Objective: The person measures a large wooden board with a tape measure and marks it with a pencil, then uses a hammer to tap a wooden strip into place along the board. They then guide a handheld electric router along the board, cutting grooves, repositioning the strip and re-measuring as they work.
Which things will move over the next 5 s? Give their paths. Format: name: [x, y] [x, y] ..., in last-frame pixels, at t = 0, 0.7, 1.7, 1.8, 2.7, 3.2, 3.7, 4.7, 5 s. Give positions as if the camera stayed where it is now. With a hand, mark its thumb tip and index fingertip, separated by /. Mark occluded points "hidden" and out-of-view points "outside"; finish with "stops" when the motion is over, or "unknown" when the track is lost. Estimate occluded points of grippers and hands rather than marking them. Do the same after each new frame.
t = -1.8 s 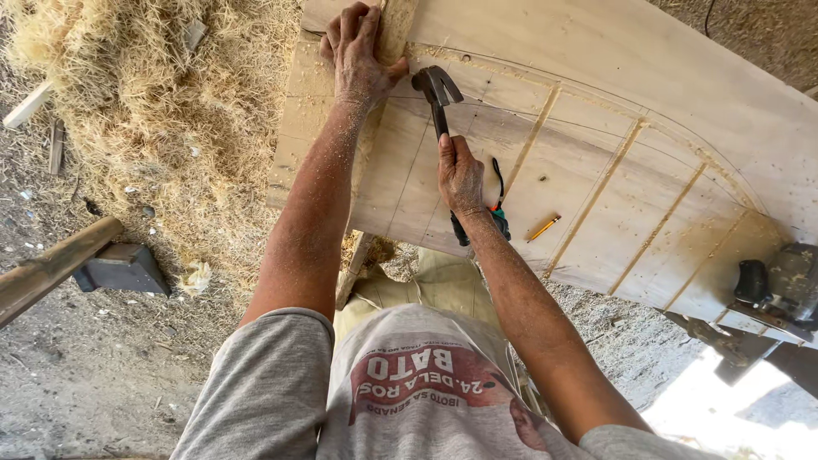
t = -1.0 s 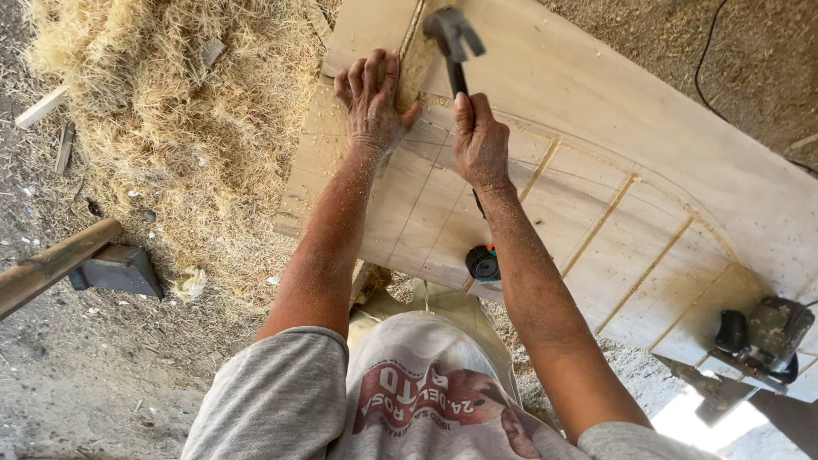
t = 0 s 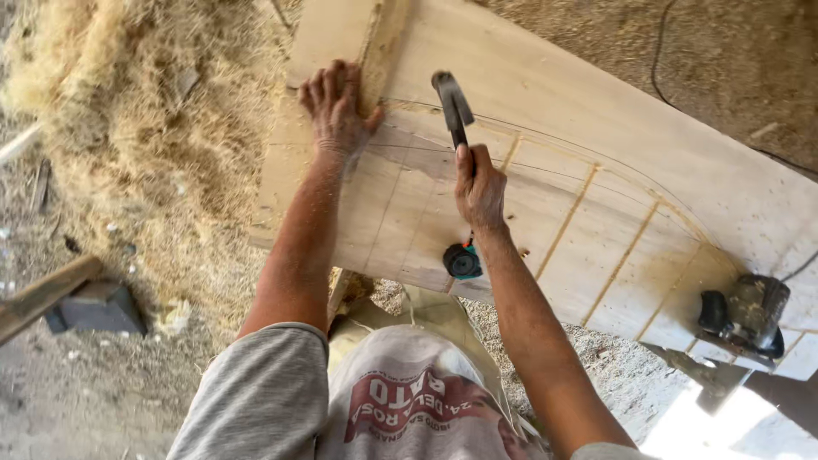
black claw hammer: [456, 129] [550, 218] [668, 314] stops
teal and black tape measure: [463, 261] [464, 239] [642, 322] [655, 311] [641, 301] stops
handheld electric router: [749, 316] [749, 316] [749, 316] [749, 316] [725, 298] [735, 279] [542, 272] [442, 111] [441, 102]
left hand: [379, 107]/[350, 58] [465, 243]/[451, 201] [600, 294]/[606, 260] [609, 282]/[623, 252] [678, 276]/[644, 268] [682, 276]/[652, 250] [487, 275]/[468, 259] [410, 156]/[386, 153] [412, 153]/[387, 151]
right hand: [462, 148]/[466, 160] [531, 228]/[543, 233] [641, 309]/[639, 310] [644, 307]/[642, 308] [718, 297]/[707, 304] [721, 267]/[714, 263] [567, 221]/[573, 203] [457, 38]/[444, 17] [451, 31]/[439, 10]

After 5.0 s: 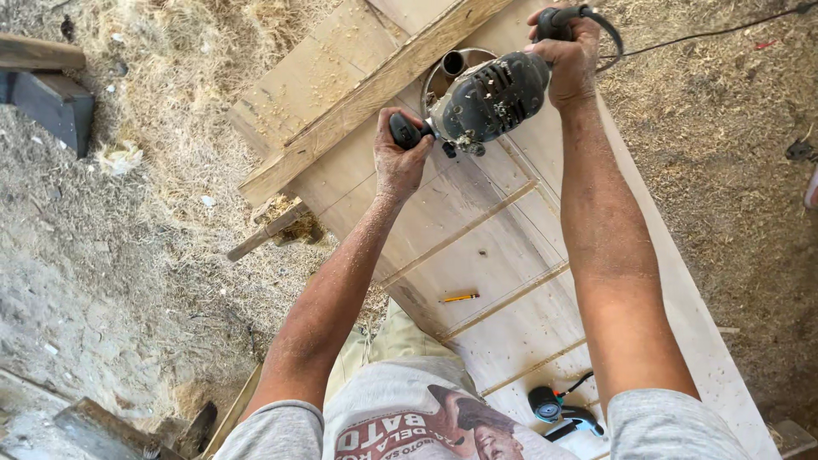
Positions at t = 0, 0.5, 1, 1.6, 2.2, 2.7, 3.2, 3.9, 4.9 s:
handheld electric router: [487, 100] [485, 100] [488, 98] [485, 89] [485, 87] [485, 99] [481, 103] [462, 116] [424, 142]
left hand: [433, 137]/[412, 119] [432, 138]/[410, 119] [433, 130]/[417, 123] [427, 128]/[414, 121] [428, 129]/[415, 123] [429, 131]/[413, 123] [427, 130]/[412, 120] [414, 138]/[397, 126] [383, 157]/[368, 143]
right hand: [535, 50]/[537, 24] [522, 39]/[527, 25] [521, 34]/[527, 23] [522, 29]/[531, 26] [519, 27]/[529, 25] [523, 40]/[532, 38] [524, 44]/[534, 42] [507, 58]/[518, 56] [467, 88]/[477, 86]

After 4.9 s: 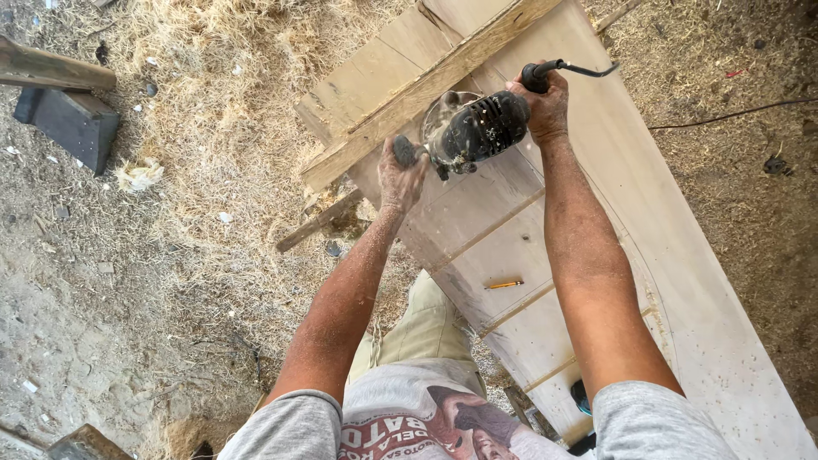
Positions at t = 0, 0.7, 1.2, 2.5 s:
handheld electric router: [477, 129] [476, 136] [471, 139] [415, 176]
left hand: [428, 151]/[414, 139] [426, 159]/[412, 148] [421, 161]/[407, 152] [366, 198]/[350, 183]
right hand: [511, 85]/[519, 83] [511, 87]/[521, 83] [505, 92]/[515, 90] [444, 132]/[451, 130]

